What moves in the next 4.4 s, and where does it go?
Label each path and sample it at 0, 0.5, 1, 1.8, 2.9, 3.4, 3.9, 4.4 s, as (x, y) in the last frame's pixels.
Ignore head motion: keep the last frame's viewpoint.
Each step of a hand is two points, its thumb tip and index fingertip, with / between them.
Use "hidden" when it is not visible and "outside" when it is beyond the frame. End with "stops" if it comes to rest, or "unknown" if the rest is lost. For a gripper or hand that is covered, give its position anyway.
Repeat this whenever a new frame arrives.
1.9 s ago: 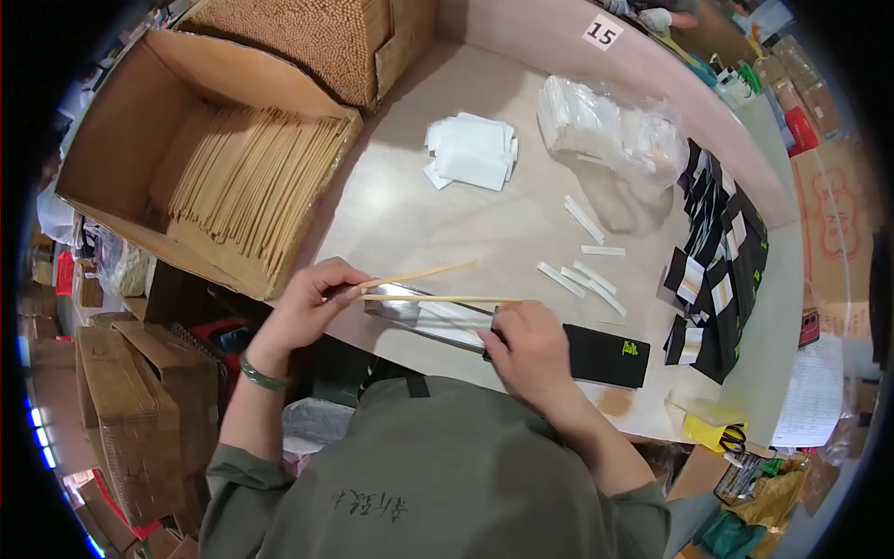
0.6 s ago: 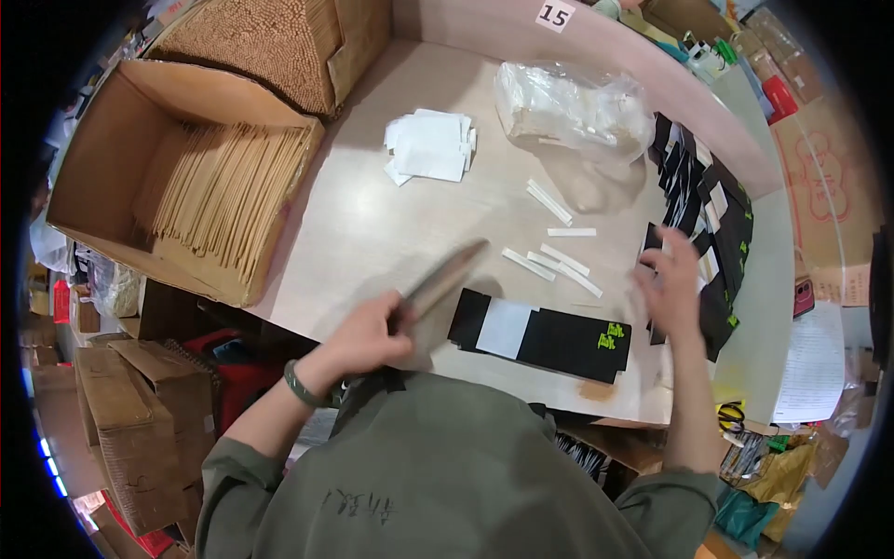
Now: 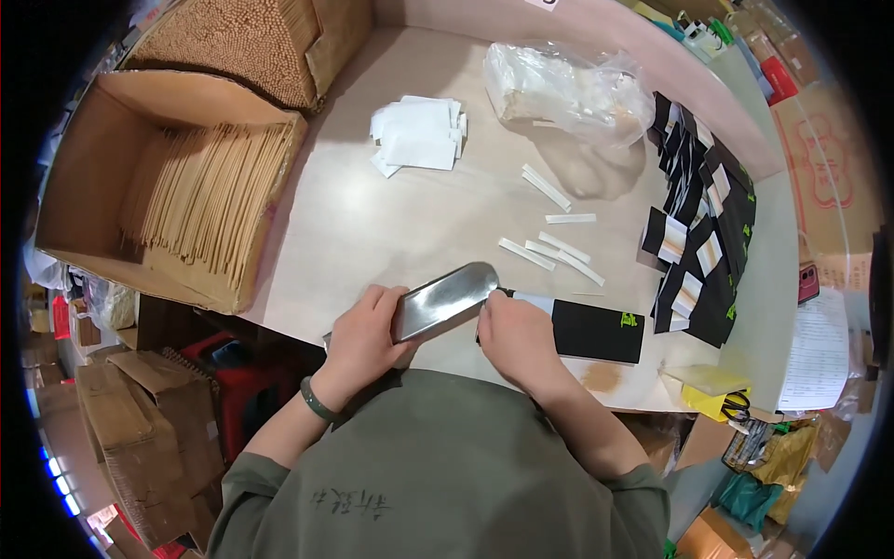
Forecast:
metal scoop: (426, 307) (407, 316) (407, 316) (407, 316) (425, 314) (519, 365) (422, 313) (385, 310)
black paper sleeve: (570, 328) (547, 324) (547, 324) (547, 324) (576, 328) hidden hidden hidden
black paper sleeve: hidden hidden hidden hidden hidden (580, 340) (572, 337) (543, 323)
pile of white napkins: (418, 134) (424, 135) (426, 192) stops
white napkin with toothpick packet: hidden hidden (528, 217) (407, 312) hidden hidden hidden hidden
left hand: (412, 339)/(405, 292) (439, 168)/(422, 113) (271, 181)/(247, 158) (208, 223)/(208, 214) (434, 338)/(415, 307) (469, 388)/(485, 349) (419, 343)/(404, 293) (378, 253)/(359, 182)
right hand: (477, 313)/(495, 319) (573, 224)/(582, 224) (537, 239)/(540, 227) (430, 322)/(440, 319) (487, 338)/(485, 319) (496, 342)/(501, 314) (481, 312)/(494, 313) (527, 278)/(530, 275)

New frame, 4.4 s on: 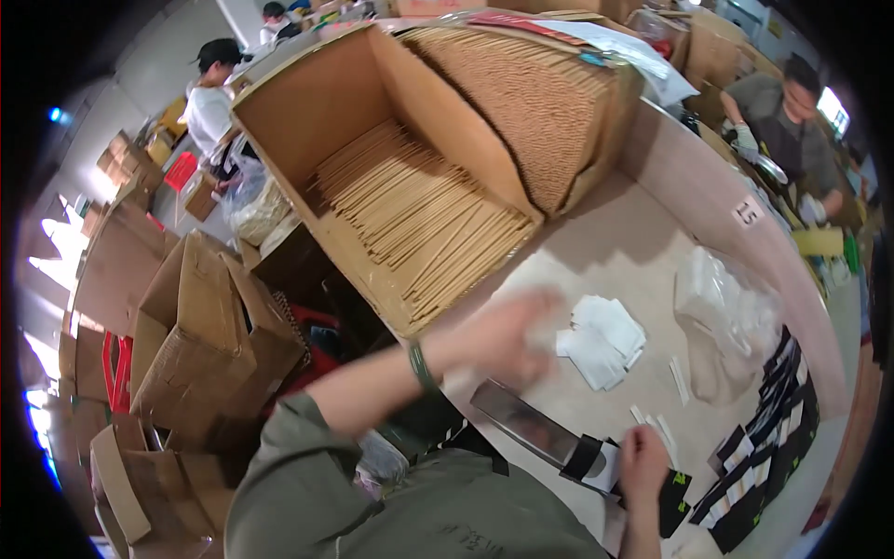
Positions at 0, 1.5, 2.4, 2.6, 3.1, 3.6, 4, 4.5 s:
metal scoop: (528, 426) (528, 426) (528, 426) (528, 426) (528, 426) (547, 428) (595, 510) (537, 436)
black paper sleeve: (622, 475) (622, 475) (622, 475) (625, 485) (631, 488) (667, 482) hidden hidden
pair of wooden chopsticks: hidden hidden (527, 384) (530, 425) (568, 434) hidden hidden hidden
white napkin with toothpick packet: hidden hidden (529, 410) (545, 430) hidden hidden hidden hidden
left hand: (546, 368)/(560, 305) (413, 242)/(407, 240) (484, 371)/(489, 372) (512, 415)/(515, 409) (558, 441)/(571, 407) (506, 414)/(526, 389) (541, 506)/(566, 490) (510, 458)/(544, 420)
right hand: (626, 439)/(629, 438) (634, 406)/(636, 402) (537, 438)/(551, 424) (553, 470)/(572, 461) (562, 462)/(579, 439) (581, 465)/(590, 462) (579, 473)/(596, 460) (573, 451)/(576, 460)

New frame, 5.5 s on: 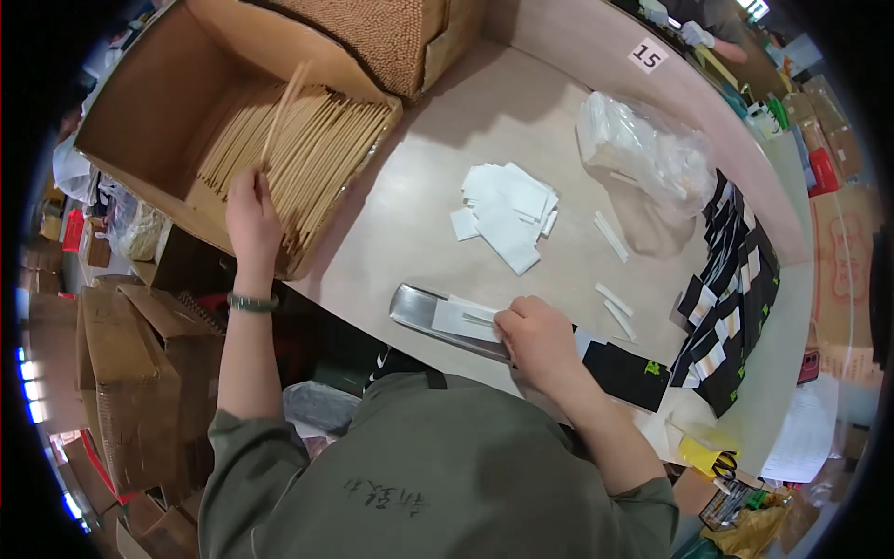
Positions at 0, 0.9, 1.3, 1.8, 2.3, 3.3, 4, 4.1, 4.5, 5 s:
metal scoop: (447, 320) (447, 320) (447, 320) (488, 278) (497, 277) (499, 343) (496, 326) (492, 333) (478, 332) (467, 326)
black paper sleeve: (594, 363) (593, 373) (592, 371) (583, 378) (587, 383) (642, 358) hidden hidden hidden hidden
pair of wooden chopsticks: (282, 119) (471, 289) (488, 295) (501, 283) (512, 296) hidden hidden hidden hidden hidden
white napkin with toothpick packet: (467, 320) (510, 321) (510, 318) (510, 313) (518, 314) hidden hidden hidden hidden hidden
left hand: (261, 179)/(263, 170) (484, 302)/(485, 299) (508, 333)/(518, 322) (477, 297)/(460, 260) (497, 285)/(483, 247) (485, 351)/(482, 313) (461, 355)/(468, 308) (456, 363)/(467, 314) (452, 310)/(469, 263) (291, 192)/(287, 195)
right hand: (496, 329)/(504, 331) (521, 365)/(536, 348) (514, 361)/(532, 340) (511, 341)/(531, 324) (524, 365)/(552, 343) (558, 364)/(571, 353) (538, 354)/(555, 356) (539, 347)/(553, 355) (574, 319)/(578, 315) (528, 263)/(534, 262)

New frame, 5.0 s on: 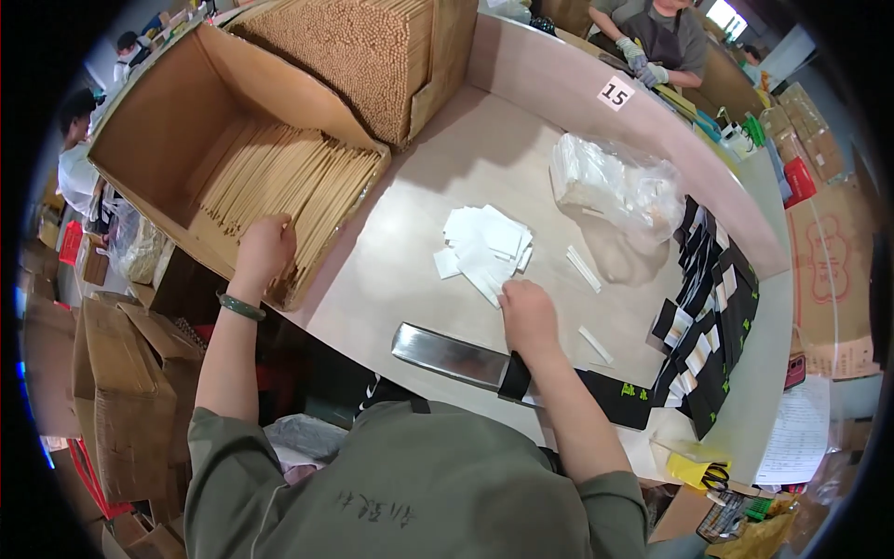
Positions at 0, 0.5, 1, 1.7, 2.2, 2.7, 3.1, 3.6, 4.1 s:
metal scoop: (453, 358) (453, 358) (453, 358) (480, 360) (507, 341) (468, 356) stops
black paper sleeve: (584, 394) (584, 394) (574, 390) (621, 379) hidden hidden hidden hidden hidden
black paper sleeve: hidden hidden hidden hidden (600, 395) (591, 391) (582, 391) stops
pair of wooden chopsticks: hidden (411, 259) (448, 348) hidden hidden hidden hidden hidden hidden
clear plastic bag of toothpick packets: (616, 189) (616, 189) (616, 189) (616, 189) (616, 189) (616, 189) (614, 181) (610, 170) (612, 179)
white napkin with toothpick packet: hidden (451, 360) (469, 357) hidden hidden hidden hidden hidden hidden
left hand: (288, 227)/(284, 229) (368, 305)/(373, 299) (412, 339)/(411, 331) (457, 372)/(457, 339) (475, 384)/(477, 356) (454, 384)/(477, 337) (397, 324)/(392, 286) (406, 329)/(403, 295) (411, 329)/(406, 298)
right hand: (506, 295)/(512, 294) (486, 366)/(488, 362) (506, 398)/(523, 387) (553, 389)/(558, 365) (525, 384)/(544, 380) (532, 337)/(535, 342) (603, 169)/(611, 153) (628, 159)/(633, 150) (589, 182)/(595, 176)

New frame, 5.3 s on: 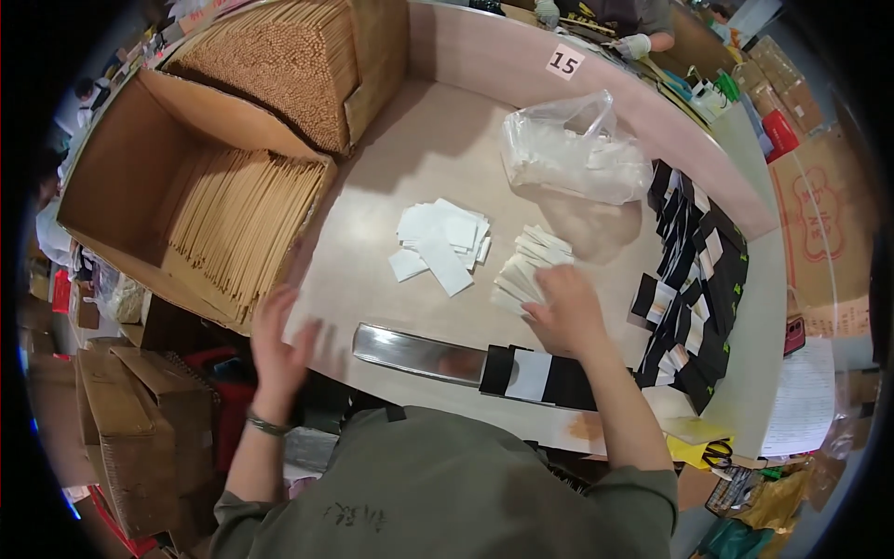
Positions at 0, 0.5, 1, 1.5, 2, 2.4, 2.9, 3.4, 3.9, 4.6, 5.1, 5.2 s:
metal scoop: (422, 356) (422, 356) (422, 356) (422, 356) (422, 356) (422, 356) (438, 354) (475, 354) (453, 341) (412, 354) stops
black paper sleeve: (559, 380) (559, 380) (559, 380) (559, 380) (553, 380) (554, 385) (586, 382) (726, 287) (692, 282) hidden hidden hidden
pair of wooden chopsticks: hidden hidden (316, 275) (361, 285) (405, 340) (445, 336) hidden hidden hidden hidden hidden hidden
white napkin with toothpick packet: hidden hidden hidden (435, 327) (428, 351) hidden hidden hidden hidden hidden hidden hidden
white napkin with toothpick packet: hidden hidden hidden hidden hidden hidden hidden hidden hidden hidden (448, 230) (441, 266)
left hand: (308, 316)/(296, 290) (253, 261)/(249, 250) (309, 315)/(314, 309) (312, 328)/(314, 327) (342, 341)/(339, 339) (423, 333)/(420, 320) (413, 367)/(408, 338) (464, 396)/(452, 382) (436, 369)/(430, 338) (331, 293)/(327, 263) (260, 273)/(262, 271) (256, 269)/(258, 265)
right hand: (529, 299)/(539, 273) (554, 282)/(552, 274) (549, 278)/(547, 274) (468, 348)/(467, 344) (460, 372)/(476, 358) (481, 387)/(496, 372) (523, 372)/(525, 354) (659, 299)/(671, 275) (498, 375)/(522, 375) (513, 321)/(517, 313) (462, 251)/(469, 250) (459, 287)/(465, 287)

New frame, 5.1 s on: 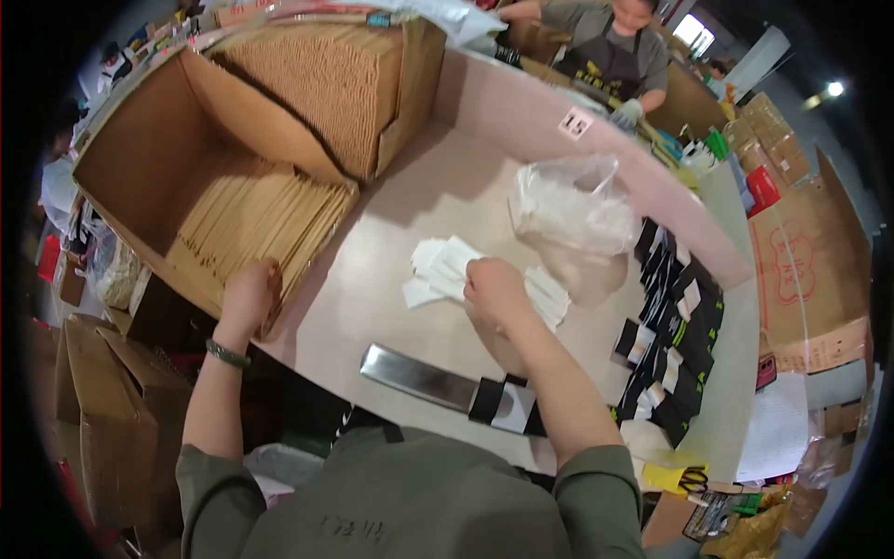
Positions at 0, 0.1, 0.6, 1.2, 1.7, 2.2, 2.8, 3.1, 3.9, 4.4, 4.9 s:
metal scoop: (422, 380) (422, 380) (422, 380) (422, 380) (514, 393) (469, 383) (433, 381) (433, 381) (433, 381) (433, 381) (462, 369)
black paper sleeve: hidden hidden hidden hidden (559, 406) (567, 409) (552, 413) (552, 413) (552, 413) (549, 415) (569, 424)
pair of wooden chopsticks: hidden hidden hidden hidden hidden hidden hidden hidden (429, 347) (447, 383) hidden
white napkin with toothpick packet: (455, 266) (447, 297) (433, 380) hidden hidden hidden hidden hidden hidden hidden hidden
white napkin with toothpick packet: hidden hidden hidden hidden hidden hidden hidden (434, 263) (435, 384) hidden hidden
left hand: (271, 280)/(272, 279) (267, 276)/(269, 273) (353, 348)/(357, 350) (462, 406)/(465, 375) (469, 433)/(467, 409) (421, 409)/(429, 364) (303, 288)/(302, 266) (254, 285)/(249, 288) (358, 359)/(363, 354) (425, 380)/(424, 373) (441, 399)/(460, 353)
right hand: (466, 286)/(472, 285) (463, 317)/(467, 318) (456, 405)/(470, 397) (471, 410)/(477, 387) (541, 419)/(555, 394) (491, 393)/(500, 399) (557, 356)/(557, 352) (455, 268)/(457, 267) (455, 403)/(463, 390) (469, 419)/(484, 402) (470, 416)/(467, 392)

